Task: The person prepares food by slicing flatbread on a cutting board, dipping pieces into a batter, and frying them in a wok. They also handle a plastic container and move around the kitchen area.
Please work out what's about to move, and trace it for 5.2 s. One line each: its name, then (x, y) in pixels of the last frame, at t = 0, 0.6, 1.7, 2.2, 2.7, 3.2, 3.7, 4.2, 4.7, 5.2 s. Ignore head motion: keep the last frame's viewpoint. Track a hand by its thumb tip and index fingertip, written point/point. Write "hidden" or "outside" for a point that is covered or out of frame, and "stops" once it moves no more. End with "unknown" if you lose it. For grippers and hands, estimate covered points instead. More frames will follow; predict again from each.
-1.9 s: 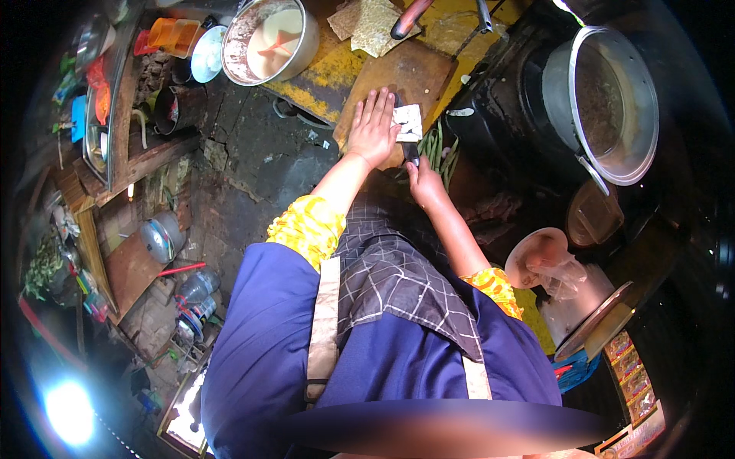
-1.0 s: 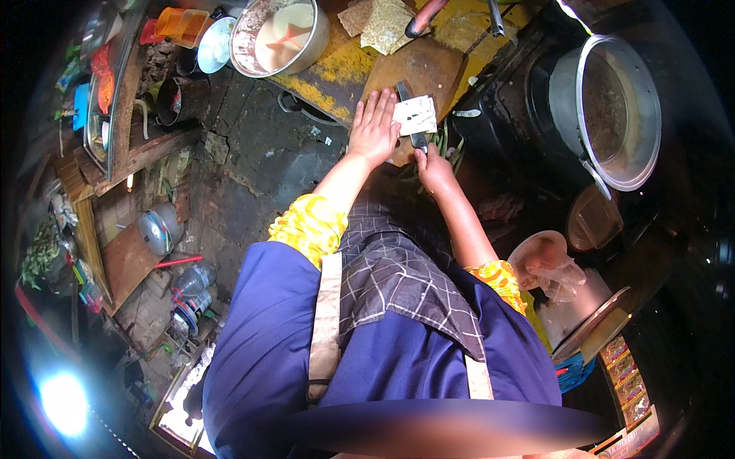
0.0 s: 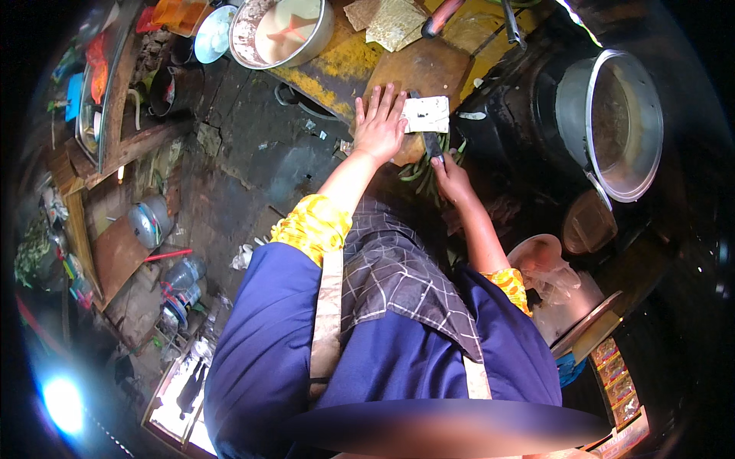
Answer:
black-handled kitchen knife: (432, 143) (426, 142) (422, 149) (423, 144) (427, 152) (460, 171) (450, 115) (442, 46) stops
stack of white tempeh slices: (425, 115) (425, 115) (425, 115) (418, 116) (417, 115) (424, 117) (375, 124) (366, 148) (312, 204) (339, 207)
thin tempeh slice: hidden hidden hidden hidden hidden hidden hidden hidden (371, 163) (399, 167)
right hand: (434, 158)/(438, 161) (425, 151)/(433, 153) (420, 163)/(430, 164) (423, 156)/(434, 157) (434, 173)/(443, 170) (464, 200)/(473, 192) (444, 153)/(451, 142) (407, 99)/(398, 103) (436, 104)/(422, 105) (460, 108)/(448, 103)

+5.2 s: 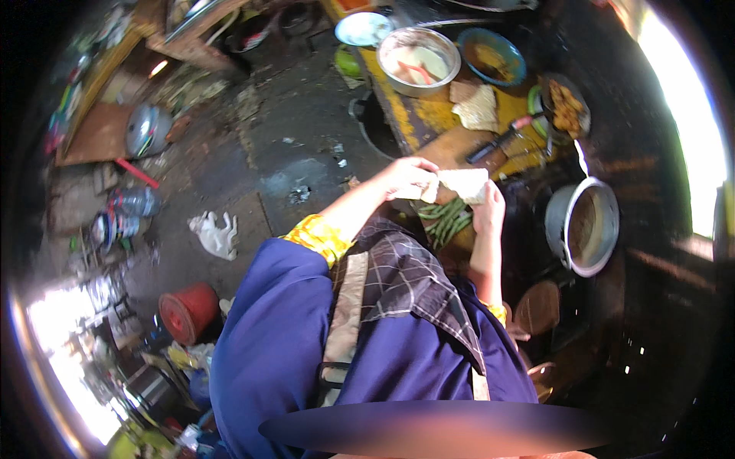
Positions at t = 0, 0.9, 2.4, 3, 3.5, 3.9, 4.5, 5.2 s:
red plastic spoon: (416, 70) hidden hidden (431, 58) (433, 73) (431, 64) (420, 64) (420, 80)
stack of white tempeh slices: (418, 186) (363, 155) (293, 81) (281, 86) (324, 76) (320, 76) (327, 79) (319, 80)
thin tempeh slice: (464, 185) (317, 156) (403, 25) (391, 29) (391, 29) (391, 29) (391, 29) hidden
left hand: (429, 178)/(435, 169) (362, 154)/(364, 147) (282, 84)/(288, 82) (272, 92)/(276, 91) (314, 79)/(316, 80) (311, 80)/(313, 81) (319, 83)/(321, 85) (311, 88)/(314, 89)
right hand: (491, 183)/(482, 178) (383, 118)/(381, 121) (426, 72)/(429, 70) (440, 69)/(443, 69) (439, 83)/(444, 87) (434, 73)/(436, 74) (432, 69)/(427, 68) (429, 83)/(426, 80)

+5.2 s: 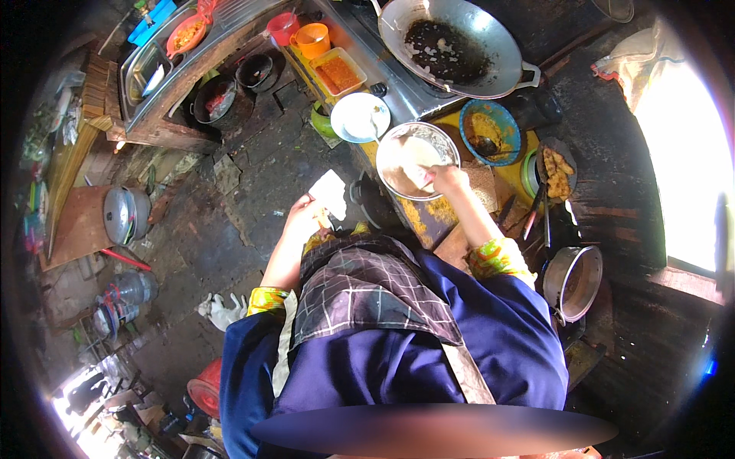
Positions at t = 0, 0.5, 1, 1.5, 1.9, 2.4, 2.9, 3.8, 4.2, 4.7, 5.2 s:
red plastic spoon: (427, 176) (447, 151) (447, 151) (447, 151) (447, 151) (447, 151) (444, 150) (440, 147) (444, 154) (433, 155) (416, 169)
stack of white tempeh slices: (328, 194) (361, 184) (351, 207) (318, 229) (322, 189) (331, 177) (411, 144) (398, 169) (418, 174) stops
thin tempeh slice: hidden hidden (420, 162) (411, 157) (416, 161) (407, 165) (439, 148) (446, 54) stops
left hand: (323, 205)/(324, 203) (353, 188)/(354, 188) (361, 213)/(366, 206) (311, 220)/(318, 211) (304, 167)/(324, 170) (306, 154)/(328, 156) (379, 115)/(412, 126) (382, 147)/(399, 154) (386, 149)/(381, 141) (385, 178)/(382, 161) (388, 177)/(385, 160)
right hand: (435, 177)/(430, 170) (408, 162)/(407, 155) (428, 158)/(428, 151) (408, 156)/(412, 151) (420, 168)/(415, 161) (415, 166)/(407, 160) (449, 144)/(443, 133) (464, 155)/(458, 148) (426, 167)/(427, 153) (437, 154)/(440, 151) (422, 171)/(422, 169)

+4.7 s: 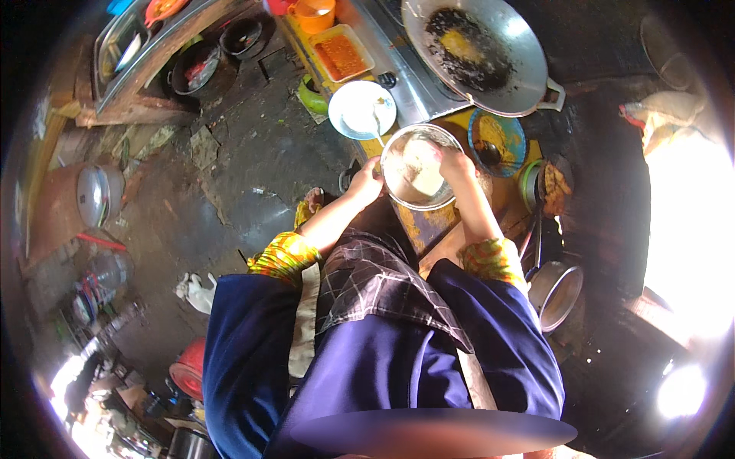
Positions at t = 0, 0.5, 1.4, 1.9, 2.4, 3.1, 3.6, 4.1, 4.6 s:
red plastic spoon: (434, 155) (414, 167) (433, 160) (413, 166) (453, 178) (478, 60) (462, 153) (434, 184) (434, 184)
stack of white tempeh slices: (423, 174) (423, 174) (423, 174) (425, 172) (429, 170) (462, 47) stops
left hand: (383, 178)/(381, 158) (387, 178)/(384, 158) (384, 178)/(380, 158) (383, 178)/(379, 158) (382, 174)/(378, 156) (346, 173)/(345, 161) (315, 176)/(317, 166) (326, 189)/(326, 175) (312, 186)/(306, 174)
right hand: (439, 156)/(442, 152) (421, 171)/(420, 168) (441, 163)/(437, 151) (419, 171)/(419, 170) (463, 180)/(458, 177) (476, 61)/(481, 69) (471, 170)/(462, 161) (476, 204)/(486, 200) (467, 160)/(474, 149)

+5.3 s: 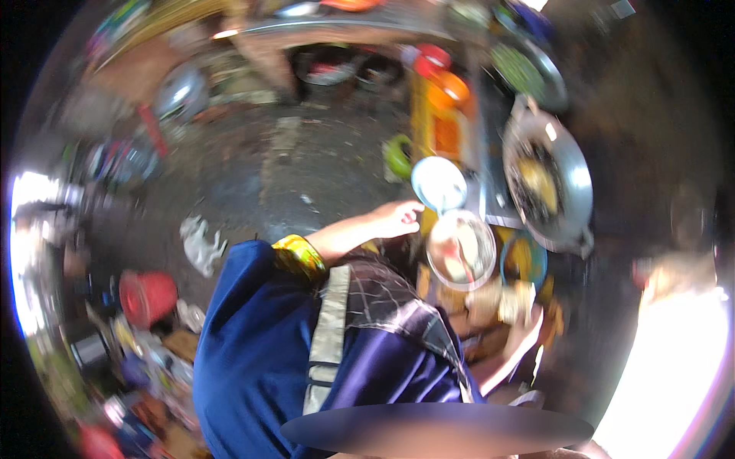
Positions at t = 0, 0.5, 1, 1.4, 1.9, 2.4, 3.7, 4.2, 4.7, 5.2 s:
red plastic spoon: (463, 257) (463, 257) (481, 261) (503, 244) stops
rectangular tempeh slice: (516, 303) (455, 254) (460, 256) (456, 247) (457, 252) (453, 250) (554, 234) (548, 183) stops
rectangular tempeh slice: hidden (420, 251) (399, 228) (395, 227) (396, 225) (396, 228) (472, 245) (463, 253) (451, 250) (454, 257)
left hand: (416, 228)/(421, 209) (421, 244)/(426, 244) (395, 220)/(402, 220) (391, 216)/(399, 218) (391, 214)/(399, 216) (391, 219)/(398, 220) (462, 242)/(475, 233) (453, 259)/(459, 249) (428, 252)/(426, 234) (428, 253)/(428, 235)
right hand: (525, 313)/(535, 308) (472, 246)/(474, 236) (482, 271)/(486, 265) (452, 246)/(459, 247) (461, 255)/(461, 250) (443, 255)/(450, 239) (556, 253)/(554, 235) (571, 223)/(568, 210) (446, 256)/(451, 251) (456, 260)/(465, 247)

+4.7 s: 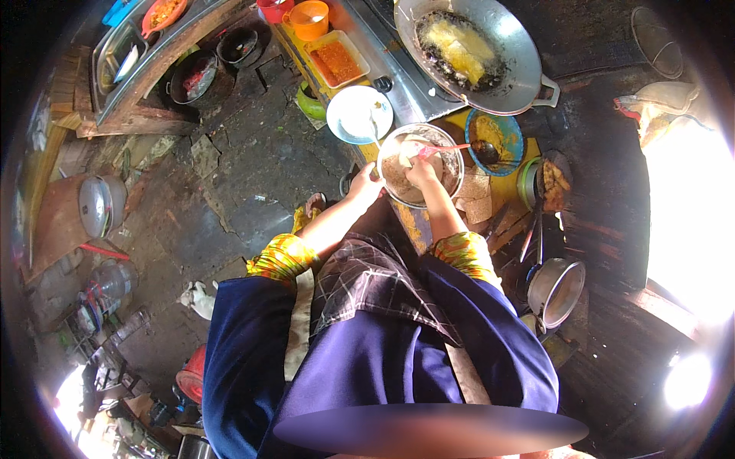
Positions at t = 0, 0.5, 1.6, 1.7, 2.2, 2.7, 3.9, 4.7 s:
rectangular tempeh slice: (408, 161) (414, 168) (410, 164) (409, 164) (404, 167) (408, 176) (468, 79) (456, 66)
left hand: (385, 181)/(373, 163) (385, 181)/(375, 163) (383, 181)/(374, 162) (384, 181)/(374, 163) (384, 180)/(373, 163) (381, 182)/(373, 161) (388, 174)/(383, 158) (430, 195)/(435, 183)
right hand: (407, 169)/(409, 161) (417, 170)/(419, 152) (414, 173)/(410, 153) (409, 173)/(408, 155) (411, 187)/(400, 175) (415, 179)/(401, 168) (487, 84)/(461, 68) (474, 201)/(473, 191)

